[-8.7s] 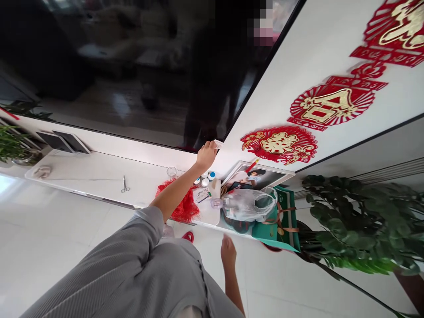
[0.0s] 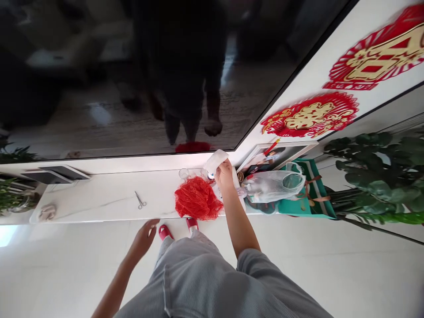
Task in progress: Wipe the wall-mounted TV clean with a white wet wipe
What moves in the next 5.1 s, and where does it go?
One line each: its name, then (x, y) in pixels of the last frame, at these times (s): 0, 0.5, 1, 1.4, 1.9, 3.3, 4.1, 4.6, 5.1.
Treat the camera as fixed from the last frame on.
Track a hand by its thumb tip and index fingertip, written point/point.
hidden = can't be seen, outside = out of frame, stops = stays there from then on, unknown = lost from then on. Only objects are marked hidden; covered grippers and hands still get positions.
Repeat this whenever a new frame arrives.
white wet wipe: (215, 162) (218, 182) (210, 179) (210, 180) (202, 181) (193, 183) (202, 183) (215, 166) (224, 154)
left hand: (157, 227)/(160, 224) (213, 173)/(217, 168) (198, 177)/(200, 180) (202, 186)/(205, 171) (202, 185)/(201, 167) (191, 181)/(186, 188) (198, 173)/(190, 175) (169, 207)/(166, 205) (142, 242)/(142, 242)
right hand: (216, 158)/(215, 158) (217, 176)/(213, 166) (219, 174)/(220, 162) (226, 169)/(219, 162) (208, 190)/(206, 186) (202, 178)/(203, 178) (202, 179)/(201, 175) unknown

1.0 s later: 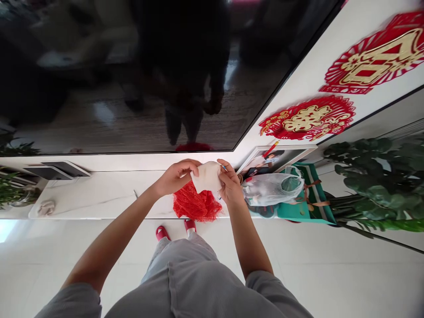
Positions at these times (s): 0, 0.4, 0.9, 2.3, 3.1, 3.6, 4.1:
white wet wipe: (207, 178) (208, 178) (200, 179) (191, 181) (200, 182) (214, 166) (223, 155)
left hand: (195, 174)/(197, 178) (199, 183)/(203, 169) (199, 183)/(199, 165) (189, 179)/(184, 186) (196, 172)/(189, 174) (167, 204)/(163, 203) (138, 240)/(138, 240)
right hand: (217, 172)/(218, 161) (224, 168)/(218, 161) (205, 188)/(203, 184) (200, 176)/(202, 176) (200, 177)/(199, 174) unknown

